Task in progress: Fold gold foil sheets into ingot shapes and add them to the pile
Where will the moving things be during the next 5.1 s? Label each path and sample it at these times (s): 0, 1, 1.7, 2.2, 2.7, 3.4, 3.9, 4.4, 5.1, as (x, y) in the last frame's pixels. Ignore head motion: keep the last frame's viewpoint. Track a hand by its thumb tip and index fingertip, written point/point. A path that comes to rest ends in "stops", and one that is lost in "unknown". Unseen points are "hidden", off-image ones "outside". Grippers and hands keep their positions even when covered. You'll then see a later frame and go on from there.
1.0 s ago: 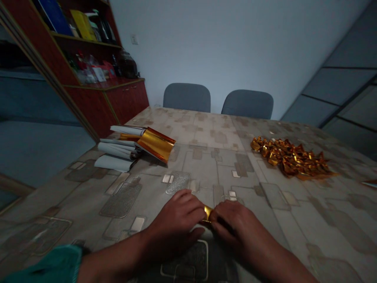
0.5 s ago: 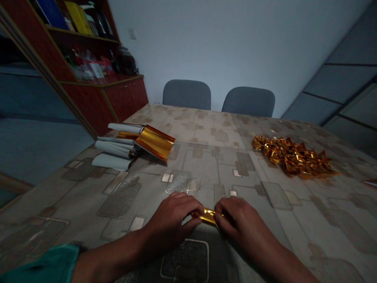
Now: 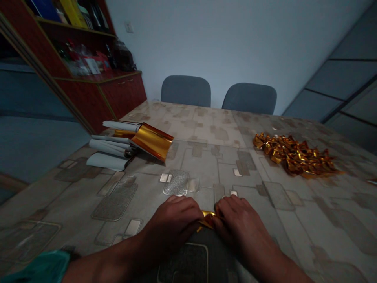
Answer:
left hand: (199, 221)/(200, 225) (200, 224)/(210, 220) (199, 223)/(203, 223) (199, 226)/(210, 220) (195, 249)/(213, 225) (188, 260)/(212, 225) (184, 256)/(205, 228) (194, 243)/(204, 230) (198, 257)/(207, 228)
right hand: (217, 213)/(219, 221) (214, 208)/(219, 216) (211, 207)/(219, 213) (214, 206)/(217, 214) (213, 215)/(214, 219) (213, 216)/(215, 222) (216, 219)/(216, 224) (218, 230)/(212, 230) (228, 263)/(212, 229)

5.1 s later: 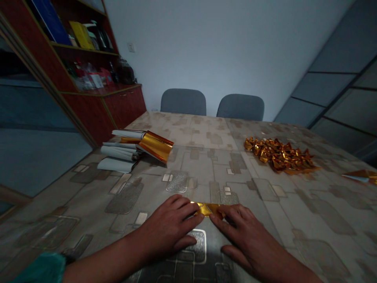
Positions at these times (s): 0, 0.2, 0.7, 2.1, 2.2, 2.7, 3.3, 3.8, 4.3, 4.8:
folded gold foil sheet: (207, 209) (207, 210) (203, 210) (204, 211) (204, 211) (203, 213) (211, 208) (207, 202) (212, 211) (202, 200)
left hand: (198, 243)/(204, 219) (198, 244)/(205, 220) (203, 210)/(200, 206) (204, 213)/(205, 205) (203, 213)/(204, 205) (203, 216)/(199, 211) (209, 211)/(205, 220) (206, 197)/(203, 205) (215, 213)/(205, 216) (199, 195)/(194, 199)
right hand: (223, 248)/(208, 219) (223, 252)/(208, 219) (216, 210)/(213, 215) (210, 210)/(209, 209) (210, 210)/(210, 210) (210, 210)/(210, 211) (208, 210)/(209, 214) (215, 193)/(212, 179) (213, 190)/(209, 180) (216, 202)/(203, 191)

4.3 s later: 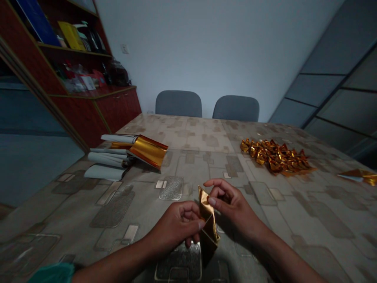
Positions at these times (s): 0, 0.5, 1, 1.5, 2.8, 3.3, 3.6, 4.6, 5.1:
folded gold foil sheet: (208, 220) (197, 209) (196, 209) (194, 210) (192, 202) (193, 203) (190, 199) (192, 202) (191, 203)
left hand: (211, 223)/(201, 226) (194, 203)/(189, 207) (196, 207)/(192, 212) (198, 206)/(190, 210) (201, 209)/(197, 206) (201, 211)/(197, 210) (196, 201)/(193, 201) (199, 208)/(195, 208) (201, 212)/(201, 209)
right hand: (208, 198)/(204, 187) (212, 211)/(198, 199) (201, 226)/(191, 221) (198, 230)/(189, 223) (201, 209)/(205, 221) (200, 211)/(205, 221) (202, 212)/(199, 215) (204, 207)/(207, 216) (205, 211)/(204, 222)

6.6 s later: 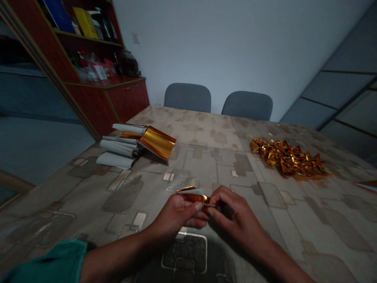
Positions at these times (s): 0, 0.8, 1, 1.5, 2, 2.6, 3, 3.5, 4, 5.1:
folded gold foil sheet: (199, 197) (198, 198) (199, 198) (199, 199) (198, 196) (198, 196) (198, 195) (199, 197) (200, 196) (206, 220)
left hand: (210, 204)/(209, 204) (209, 205)/(207, 205) (208, 205)/(206, 204) (208, 205)/(205, 206) (207, 202)/(203, 203) (207, 202)/(204, 201) (207, 202)/(205, 202) (210, 205)/(207, 207) (206, 202)/(203, 199) (210, 214)/(204, 214)
right hand: (208, 206)/(211, 214) (209, 206)/(213, 214) (210, 206)/(214, 213) (207, 208)/(210, 204) (206, 209)/(210, 212) (207, 207)/(212, 210) (210, 205)/(213, 210) (205, 207)/(211, 215) (219, 195)/(215, 191) (209, 211)/(206, 215)

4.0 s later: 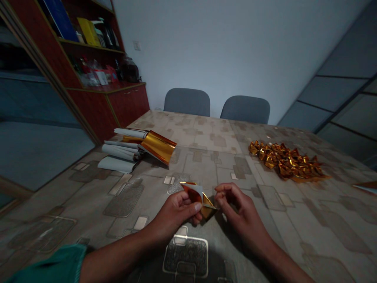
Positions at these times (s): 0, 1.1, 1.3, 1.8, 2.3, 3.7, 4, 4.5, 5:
folded gold foil sheet: (200, 200) (206, 223) (207, 219) (205, 212) (204, 207) (203, 212) (201, 210) (201, 207) (202, 202)
left hand: (207, 205)/(203, 203) (210, 217)/(204, 217) (209, 211)/(205, 219) (202, 220)/(208, 219) (208, 210)/(199, 209) (208, 215)/(201, 214) (206, 211)/(198, 211) (208, 212)/(199, 211) (208, 212)/(201, 209)
right hand: (219, 198)/(215, 195) (210, 214)/(207, 218) (212, 212)/(211, 218) (213, 210)/(212, 216) (212, 206)/(208, 210) (207, 226)/(204, 227) (205, 230)/(200, 225) (204, 218)/(205, 224) (208, 209)/(215, 218)

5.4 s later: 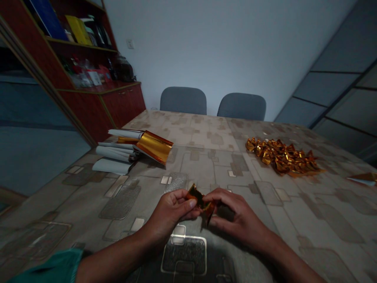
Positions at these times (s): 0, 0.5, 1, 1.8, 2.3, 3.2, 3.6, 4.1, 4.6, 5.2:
left hand: (202, 200)/(198, 202) (205, 206)/(200, 207) (204, 204)/(200, 206) (205, 206)/(200, 208) (207, 211)/(201, 210) (207, 210)/(203, 208) (207, 210)/(204, 209) (206, 205)/(203, 206) (208, 210)/(206, 208) (204, 202)/(203, 201)
right hand: (208, 217)/(203, 205) (209, 215)/(206, 219) (209, 219)/(208, 221) (207, 207)/(214, 218) (204, 211)/(214, 221) (209, 208)/(211, 217) (207, 208)/(211, 218) (207, 207)/(209, 215) (205, 207)/(207, 214) (209, 207)/(210, 201)

